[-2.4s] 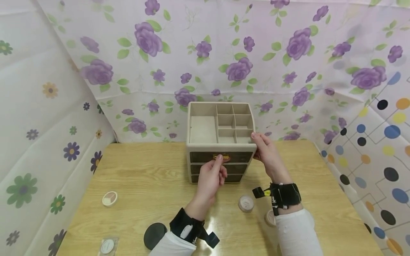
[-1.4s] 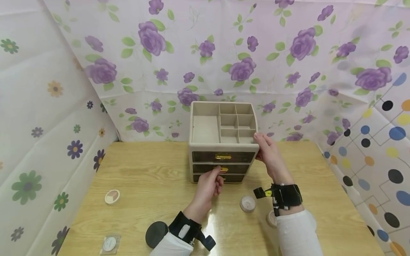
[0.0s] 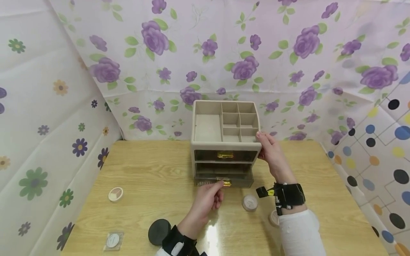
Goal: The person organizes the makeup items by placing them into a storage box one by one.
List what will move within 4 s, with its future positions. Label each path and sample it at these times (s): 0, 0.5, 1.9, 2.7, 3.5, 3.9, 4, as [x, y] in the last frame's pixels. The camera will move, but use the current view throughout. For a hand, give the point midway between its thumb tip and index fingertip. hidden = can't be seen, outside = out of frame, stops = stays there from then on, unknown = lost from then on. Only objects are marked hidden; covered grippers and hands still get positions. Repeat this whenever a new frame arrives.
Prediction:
translucent middle drawer with gold handle: [225, 178] [224, 184] [225, 188] stops
left hand: [220, 188] [220, 196] [226, 201] [166, 205] [128, 226] [126, 236] [125, 236]

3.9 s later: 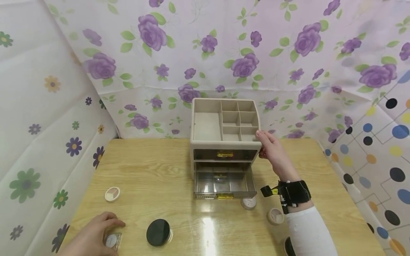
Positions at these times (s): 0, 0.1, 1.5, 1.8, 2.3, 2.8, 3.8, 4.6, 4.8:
clear square compact with white powder: [113, 241] [113, 241] [113, 235] [122, 227] [161, 201] [207, 187] hidden [244, 184] [244, 185]
left hand: [123, 237] [123, 238] [121, 232] [131, 222] [168, 197] [212, 184] [235, 187] stops

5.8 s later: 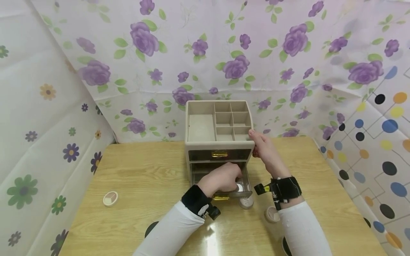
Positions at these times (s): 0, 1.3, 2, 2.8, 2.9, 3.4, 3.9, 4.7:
left hand: [231, 184] [236, 178] [192, 181] [112, 177] [110, 179] [117, 188] [116, 192] [114, 192]

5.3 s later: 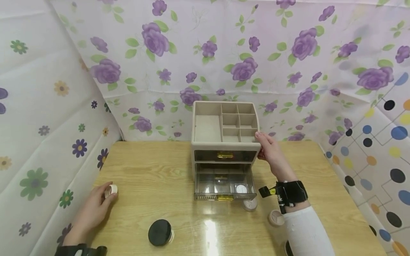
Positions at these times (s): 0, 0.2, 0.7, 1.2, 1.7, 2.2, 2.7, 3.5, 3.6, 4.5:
round white concealer palette: [112, 190] [115, 189] [128, 183] [138, 180] [146, 181] [155, 183] [163, 186] [184, 180] [187, 180] [224, 181]
left hand: [115, 184] [118, 184] [129, 179] [137, 176] [146, 176] [155, 179] [163, 184] [185, 178] [188, 177] [225, 178]

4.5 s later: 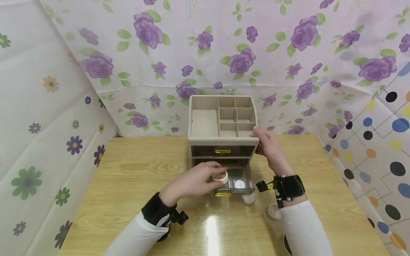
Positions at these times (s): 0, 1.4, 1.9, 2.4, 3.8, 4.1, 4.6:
left hand: [223, 174] [224, 178] [226, 156] [192, 126] stops
right hand: [249, 131] [248, 131] [248, 131] [250, 133] [265, 203] [261, 208] [267, 211]

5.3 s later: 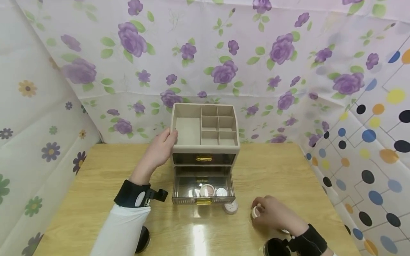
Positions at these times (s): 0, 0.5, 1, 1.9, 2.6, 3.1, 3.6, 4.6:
round white blush palette: [257, 212] [261, 197] [239, 188] [205, 184] [193, 184] [192, 189] [192, 192] [192, 193]
right hand: [250, 212] [248, 193] [230, 185] [197, 182] [185, 183] [184, 185] [188, 182] [244, 201]

